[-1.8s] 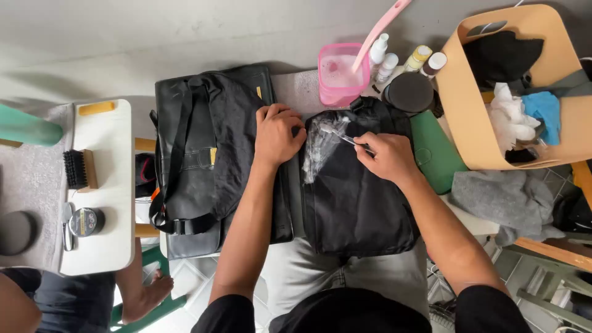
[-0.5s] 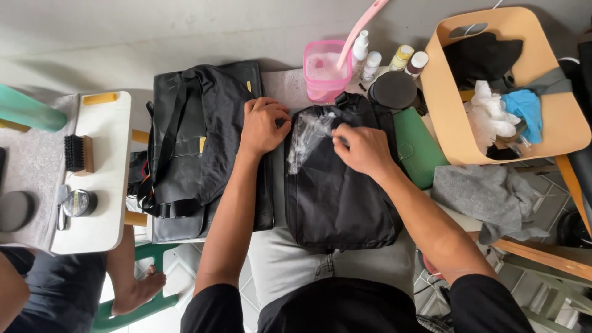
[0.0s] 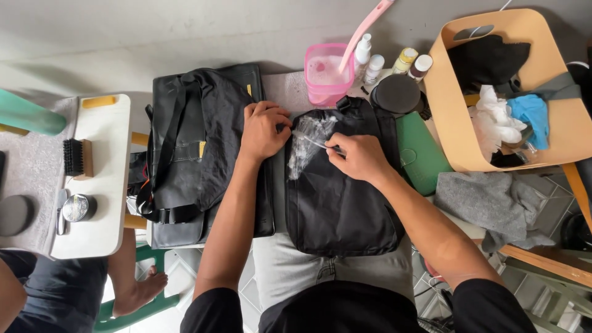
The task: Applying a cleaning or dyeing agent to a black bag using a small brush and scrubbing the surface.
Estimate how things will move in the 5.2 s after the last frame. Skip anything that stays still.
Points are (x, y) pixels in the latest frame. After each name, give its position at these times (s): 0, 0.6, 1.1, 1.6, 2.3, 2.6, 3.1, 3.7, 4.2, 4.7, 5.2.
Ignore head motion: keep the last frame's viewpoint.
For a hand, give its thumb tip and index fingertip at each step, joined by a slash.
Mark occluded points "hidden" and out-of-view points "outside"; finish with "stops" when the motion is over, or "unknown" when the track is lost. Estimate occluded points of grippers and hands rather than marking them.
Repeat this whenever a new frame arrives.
small toothbrush-style scrubbing brush: (321, 145) (324, 132) (333, 132) (335, 132) (336, 127) (332, 131) (318, 148) (315, 155) (314, 159) (316, 148) (321, 144)
right hand: (329, 148)/(331, 147) (329, 139)/(331, 138) (338, 137)/(341, 138) (340, 138)/(342, 138) (339, 137)/(343, 136) (338, 136)/(340, 137) (330, 151)/(330, 150) (329, 154)/(330, 156) (326, 160)/(327, 160) (326, 152)/(326, 152) (334, 146)/(332, 145)

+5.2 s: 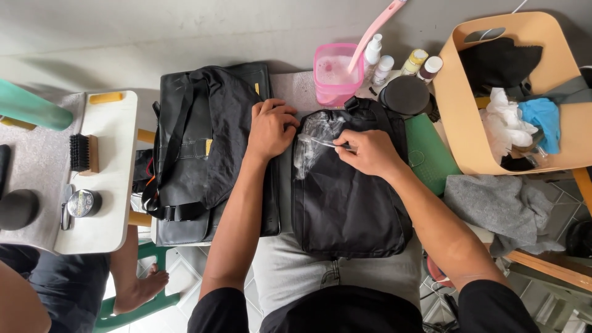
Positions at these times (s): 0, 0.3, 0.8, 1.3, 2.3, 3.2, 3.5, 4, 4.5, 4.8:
small toothbrush-style scrubbing brush: (328, 144) (361, 103) (354, 62) (363, 82) (326, 164) (323, 165) (321, 179) (323, 175) (324, 162) (326, 144)
right hand: (341, 147)/(339, 146) (372, 115)/(369, 104) (366, 62)/(359, 65) (371, 84)/(366, 78) (340, 166)/(334, 165) (338, 169)/(334, 168) (336, 182)/(333, 181) (337, 177)/(334, 176) (339, 164)/(334, 161) (340, 146)/(336, 146)

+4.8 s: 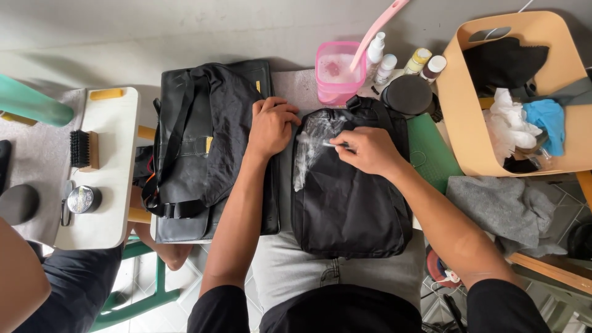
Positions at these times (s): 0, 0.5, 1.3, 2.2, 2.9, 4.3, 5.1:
small toothbrush-style scrubbing brush: (327, 143) (323, 145) (330, 137) (328, 159) (329, 179) (371, 81) (323, 188)
left hand: (285, 121)/(297, 127) (285, 120)/(297, 127) (285, 121)/(298, 127) (292, 124)/(298, 127) stops
right hand: (341, 146)/(336, 146) (335, 150)/(332, 150) (341, 141)/(336, 139) (342, 165)/(342, 166) (343, 190)/(343, 191) (387, 86)/(378, 82) (339, 198)/(331, 196)

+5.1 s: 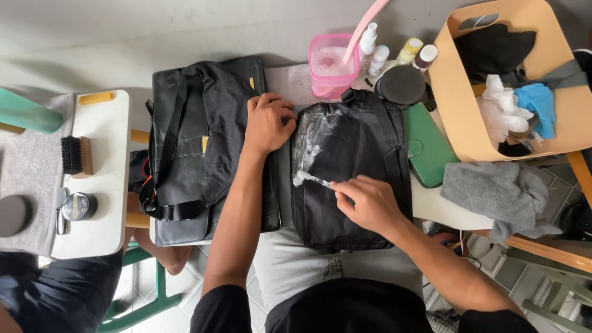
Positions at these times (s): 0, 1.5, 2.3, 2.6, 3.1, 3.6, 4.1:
small toothbrush-style scrubbing brush: (323, 182) (334, 157) (327, 158) (321, 160) (342, 133) (346, 126) (344, 127)
right hand: (339, 191)/(332, 190) (349, 167)/(349, 166) (342, 169)/(341, 167) (336, 170)/(334, 167) (351, 147)/(353, 145) (354, 139)/(354, 136) (353, 138)/(352, 133)

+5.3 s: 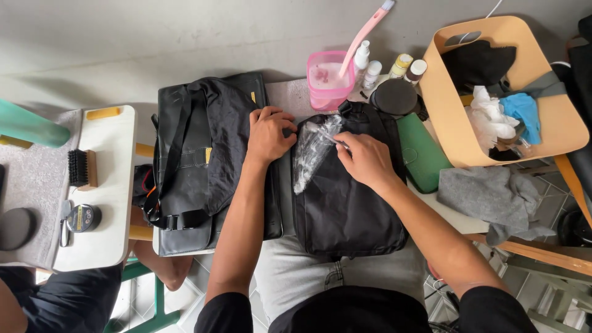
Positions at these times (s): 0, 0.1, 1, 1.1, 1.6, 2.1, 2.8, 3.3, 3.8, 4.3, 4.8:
small toothbrush-style scrubbing brush: (333, 140) (337, 129) (333, 143) (339, 134) (335, 136) (327, 145) (320, 153) (324, 159) (329, 143) (339, 134) (346, 134)
right hand: (342, 143)/(336, 139) (344, 138)/(343, 135) (340, 150)/(339, 148) (346, 142)/(345, 138) (343, 143)/(340, 139) (335, 151)/(332, 147) (331, 156)/(328, 153) (339, 167)/(337, 166) (341, 152)/(339, 153) (347, 144)/(347, 141) (355, 145)/(356, 143)

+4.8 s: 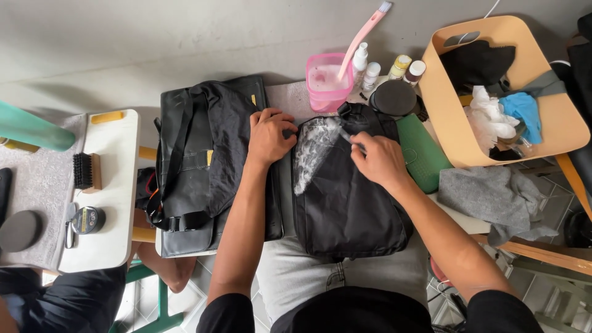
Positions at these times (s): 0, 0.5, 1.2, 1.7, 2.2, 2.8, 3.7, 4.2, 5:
small toothbrush-style scrubbing brush: (345, 135) (345, 133) (347, 143) (328, 180) (359, 103) (350, 77) (321, 171) (321, 182) (321, 198)
right hand: (354, 147)/(355, 144) (354, 144)/(354, 140) (358, 154)/(358, 150) (343, 189)/(342, 187) (370, 117)/(365, 106) (360, 79)/(356, 80) (336, 174)/(333, 174) (337, 185)/(336, 183) (337, 199)/(338, 199)

